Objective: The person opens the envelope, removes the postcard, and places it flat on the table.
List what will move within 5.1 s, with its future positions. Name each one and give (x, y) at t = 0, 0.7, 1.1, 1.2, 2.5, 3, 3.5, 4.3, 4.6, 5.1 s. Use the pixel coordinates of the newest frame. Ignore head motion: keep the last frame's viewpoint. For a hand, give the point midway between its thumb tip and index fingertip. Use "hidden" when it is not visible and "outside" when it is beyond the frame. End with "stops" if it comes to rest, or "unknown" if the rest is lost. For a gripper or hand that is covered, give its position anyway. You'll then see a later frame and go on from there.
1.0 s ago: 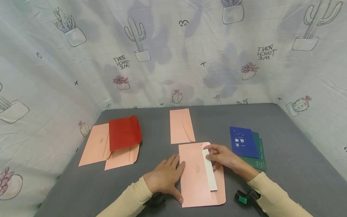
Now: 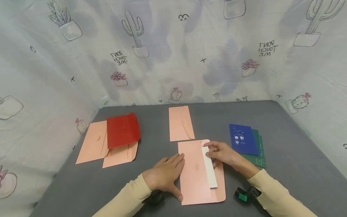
white postcard: (209, 167) (210, 166) (210, 168) (210, 168) (216, 164) (218, 162) (220, 161) (224, 158) (228, 156) (233, 153)
right hand: (203, 151) (204, 151) (207, 151) (209, 151) (220, 148) (223, 147) (224, 146) (230, 143) (234, 141) (241, 139)

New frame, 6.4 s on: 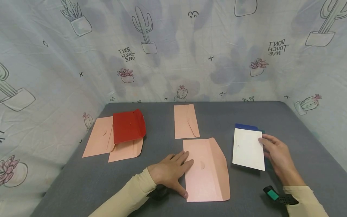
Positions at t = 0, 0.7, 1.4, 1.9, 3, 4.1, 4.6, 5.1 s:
white postcard: (248, 149) (262, 145) (270, 146) (275, 146) (280, 149) stops
right hand: (260, 138) (274, 136) (286, 137) (291, 139) (298, 141) (305, 140) (280, 136) (253, 138)

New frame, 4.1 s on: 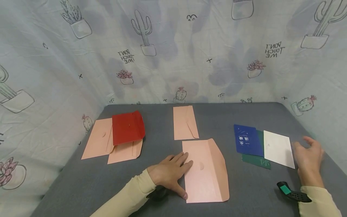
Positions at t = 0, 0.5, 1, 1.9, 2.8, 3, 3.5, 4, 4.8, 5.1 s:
pink envelope: (205, 171) (205, 171) (205, 171) (205, 171) (206, 170) (207, 168) (207, 159) (206, 151) (204, 152) (200, 153)
right hand: (302, 140) (277, 136) (251, 138) (222, 152) (221, 157) (223, 155) (226, 150) (227, 147) (225, 148) (223, 149)

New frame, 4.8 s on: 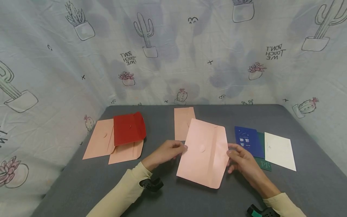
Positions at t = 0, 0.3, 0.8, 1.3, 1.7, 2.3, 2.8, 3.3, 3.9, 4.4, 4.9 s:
pink envelope: (205, 153) (200, 154) (186, 134) (169, 120) (155, 114) (142, 115) (133, 118) (131, 124) (131, 128) stops
left hand: (184, 152) (181, 151) (166, 136) (149, 123) (136, 117) (122, 117) (114, 120) (113, 127) (115, 129) (116, 130) (111, 126)
right hand: (225, 150) (223, 150) (222, 152) (222, 153) stops

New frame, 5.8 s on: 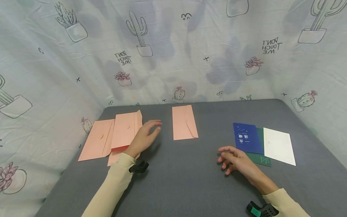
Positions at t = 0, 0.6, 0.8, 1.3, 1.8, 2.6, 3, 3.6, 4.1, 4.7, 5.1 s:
pink envelope: (184, 122) (184, 122) (184, 122) (185, 123) (185, 129) (193, 142) (200, 150) (200, 157) (200, 160) stops
left hand: (159, 127) (174, 137) (175, 142) (176, 146) (179, 152) (189, 172) (193, 183) (192, 193) (194, 170) (193, 176) (193, 176)
right hand: (219, 153) (219, 154) (218, 154) (218, 154) (218, 154) (218, 154) (218, 155) (218, 155) (218, 155) (206, 164) (203, 171)

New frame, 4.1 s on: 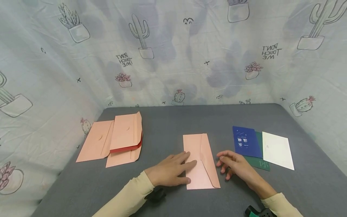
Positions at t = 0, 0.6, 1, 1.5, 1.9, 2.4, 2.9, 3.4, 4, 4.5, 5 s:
right hand: (217, 157) (206, 167) (202, 174) (204, 169) (207, 171) (213, 164) (215, 163) (208, 154) (207, 154) (205, 156) (205, 156)

